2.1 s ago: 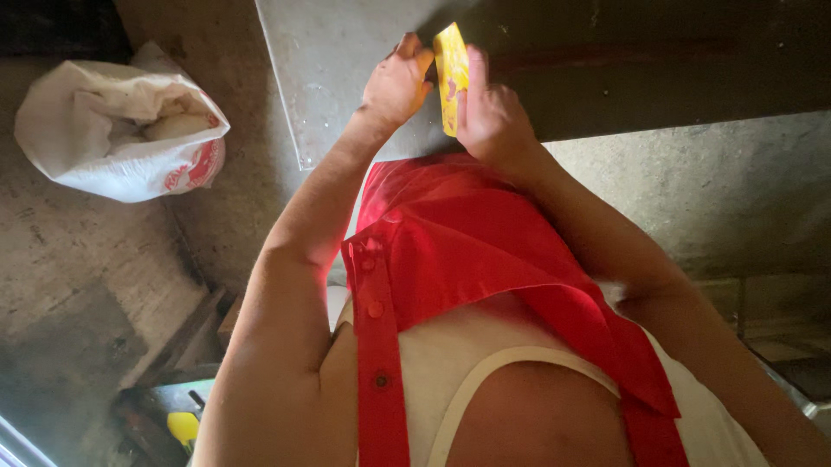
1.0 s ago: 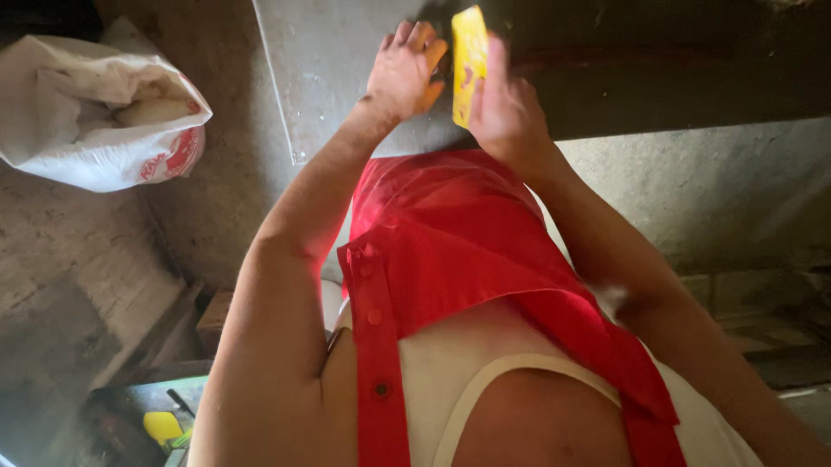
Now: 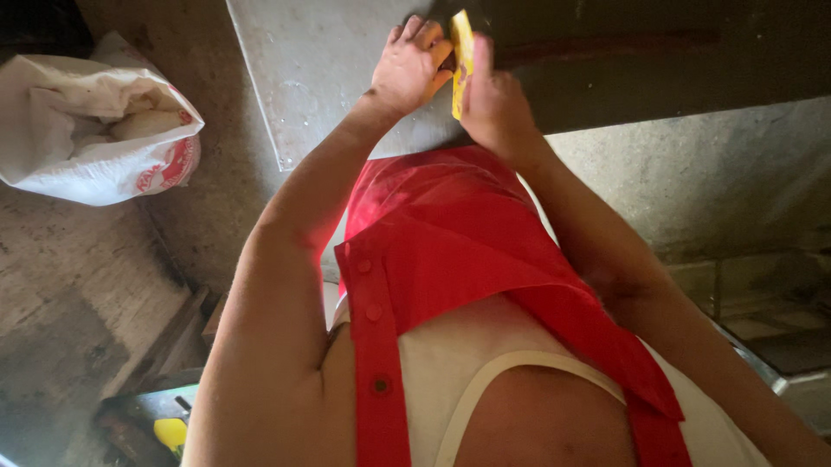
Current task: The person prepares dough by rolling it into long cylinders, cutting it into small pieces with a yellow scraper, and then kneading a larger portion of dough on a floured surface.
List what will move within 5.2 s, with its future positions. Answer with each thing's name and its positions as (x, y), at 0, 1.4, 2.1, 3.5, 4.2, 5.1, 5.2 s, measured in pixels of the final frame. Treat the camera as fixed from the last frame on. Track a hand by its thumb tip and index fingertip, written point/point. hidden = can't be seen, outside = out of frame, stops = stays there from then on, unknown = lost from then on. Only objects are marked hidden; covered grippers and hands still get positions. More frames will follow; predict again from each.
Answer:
yellow dough scraper: (461, 64) (531, 11) (533, 6) (533, 6) (539, 0) (515, 72) (510, 72)
dark red dough rope: (584, 45) (635, 43) (635, 43) (635, 43) (635, 43) (607, 39) (603, 42)
left hand: (447, 75)/(445, 53) (395, 12)/outside (426, 72)/(423, 44) unknown
right hand: (466, 81)/(475, 37) (555, 12)/outside (451, 65)/(449, 50) outside (553, 10)/outside (512, 79)/(526, 37) (504, 83)/(520, 45)

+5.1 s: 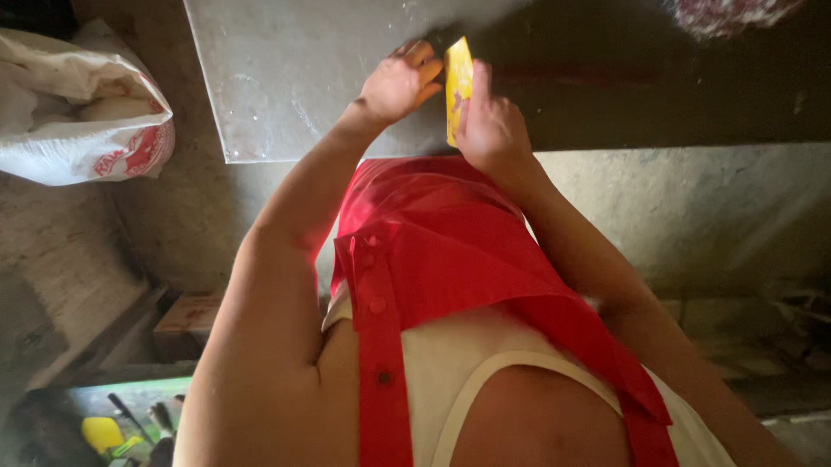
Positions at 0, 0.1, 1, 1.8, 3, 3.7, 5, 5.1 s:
yellow dough scraper: (457, 90) (455, 90) (489, 82) (498, 88) (524, 74) (563, 50) outside outside
dark red dough rope: (556, 73) (552, 75) (566, 76) (573, 73) (585, 76) (597, 74) stops
bunch of small red dough pieces: hidden hidden hidden hidden (434, 71) (503, 61) outside hidden
left hand: (436, 92)/(437, 70) (436, 93)/(437, 72) (453, 98)/(459, 61) (474, 91)/(480, 63) (498, 88)/(503, 64) (512, 65)/(514, 47) outside unknown
right hand: (462, 99)/(477, 61) (456, 102)/(472, 68) (492, 101)/(508, 65) (495, 106)/(514, 77) (517, 100)/(534, 76) (565, 62)/(587, 33) (575, 15)/outside outside

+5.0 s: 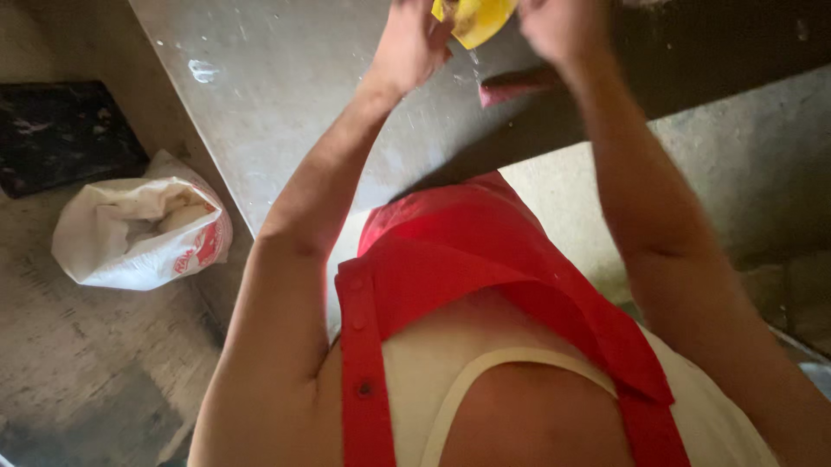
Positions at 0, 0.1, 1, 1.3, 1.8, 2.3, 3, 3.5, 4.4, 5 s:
yellow dough scraper: (478, 16) (486, 17) outside outside outside (683, 25) (533, 97) (540, 95) (584, 76) (606, 72)
dark red dough rope: (526, 86) (526, 86) (526, 86) (526, 86) (526, 86) (526, 86) (555, 80) (562, 80) (583, 69) (596, 65)
right hand: (508, 37)/(517, 14) (521, 15)/outside outside outside outside (587, 57)/(598, 31) (509, 112)/(518, 88) (516, 118)/(529, 100) (550, 108)/(566, 87) (562, 105)/(579, 83)

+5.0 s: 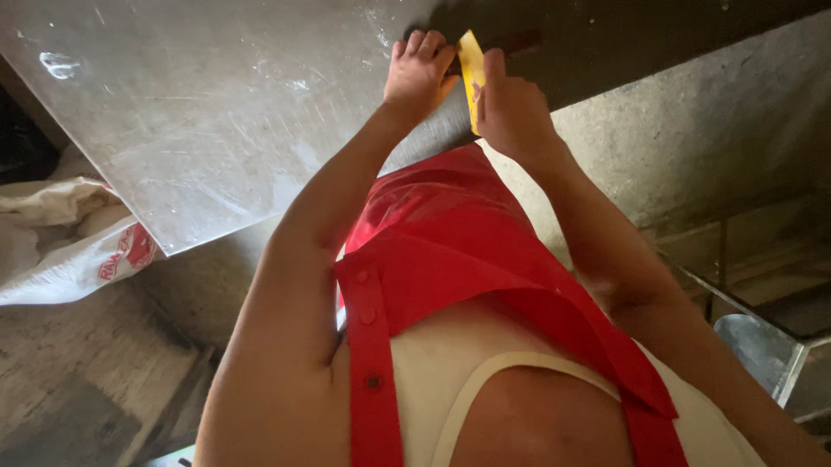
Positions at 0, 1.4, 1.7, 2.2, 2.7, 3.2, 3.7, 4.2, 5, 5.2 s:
yellow dough scraper: (471, 80) outside outside outside outside outside outside (617, 33) (585, 53) (581, 24)
dark red dough rope: (510, 45) (514, 50) (514, 50) (514, 50) (514, 50) (514, 50) (549, 40) (409, 104) (375, 14) (403, 56)
bunch of small red dough pieces: hidden (414, 80) (414, 72) (418, 70) outside outside hidden hidden hidden hidden
left hand: (455, 80)/(453, 52) (407, 92)/(401, 63) outside (420, 78)/(412, 6) unknown
right hand: (477, 91)/(492, 67) (451, 68)/(449, 55) outside outside (450, 25)/outside outside outside (605, 22)/(618, 9) (598, 46)/(616, 21) (569, 20)/outside

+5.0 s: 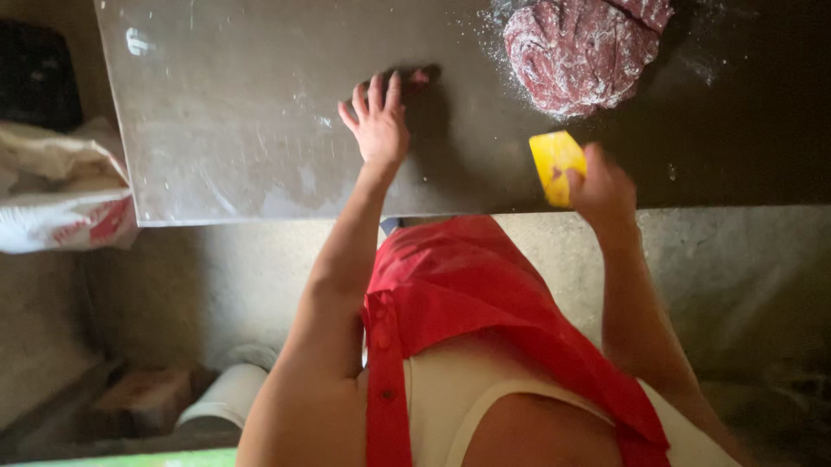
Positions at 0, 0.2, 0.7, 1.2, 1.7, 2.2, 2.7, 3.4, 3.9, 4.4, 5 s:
yellow dough scraper: (557, 167) (553, 142) (560, 141) stops
dark red dough rope: (403, 84) (414, 120) (419, 130) (413, 142) (407, 155) (408, 143) (403, 150) (400, 141) (404, 148) (408, 147) (413, 145)
left hand: (403, 110)/(398, 76) (409, 126)/(414, 106) (419, 152)/(423, 134) (421, 108)/(417, 66) (414, 199)/(404, 153) (405, 210)/(402, 164) (401, 204)/(401, 168) (403, 207)/(406, 161) (382, 181)/(364, 136) (407, 192)/(413, 151) (407, 157)/(410, 144)
right hand: (569, 169)/(585, 155) (549, 142)/(572, 96) (438, 141)/(436, 139) (422, 101)/(437, 67) (416, 200)/(428, 159) (408, 210)/(422, 170) (411, 203)/(419, 166) (410, 190)/(414, 152) (444, 168)/(471, 132) (392, 184)/(406, 140) (421, 163)/(427, 136)

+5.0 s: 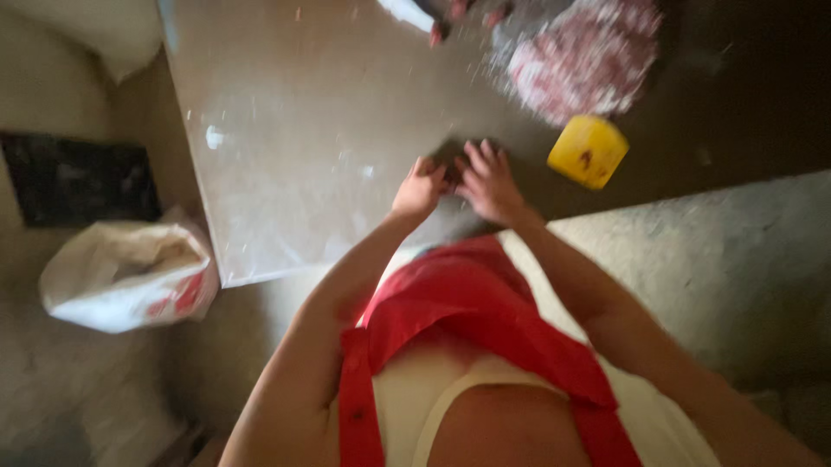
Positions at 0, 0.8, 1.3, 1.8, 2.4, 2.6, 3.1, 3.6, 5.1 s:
dark red dough rope: (451, 175) (427, 161) (419, 162) (421, 164) (416, 173) (420, 172) (437, 80) hidden (390, 134)
left hand: (444, 189)/(445, 177) (421, 174)/(420, 157) (423, 174)/(416, 149) (420, 176)/(411, 156) (420, 182)/(410, 162) (420, 184)/(415, 162) (438, 74)/(419, 35) (464, 194)/(448, 159) (428, 92)/(419, 59)
right hand: (458, 192)/(460, 167) (434, 168)/(441, 163) (427, 167)/(430, 150) (424, 171)/(425, 153) (425, 182)/(421, 161) (425, 185)/(421, 159) (540, 185)/(555, 152) (621, 172)/(651, 138) (604, 156)/(583, 149)

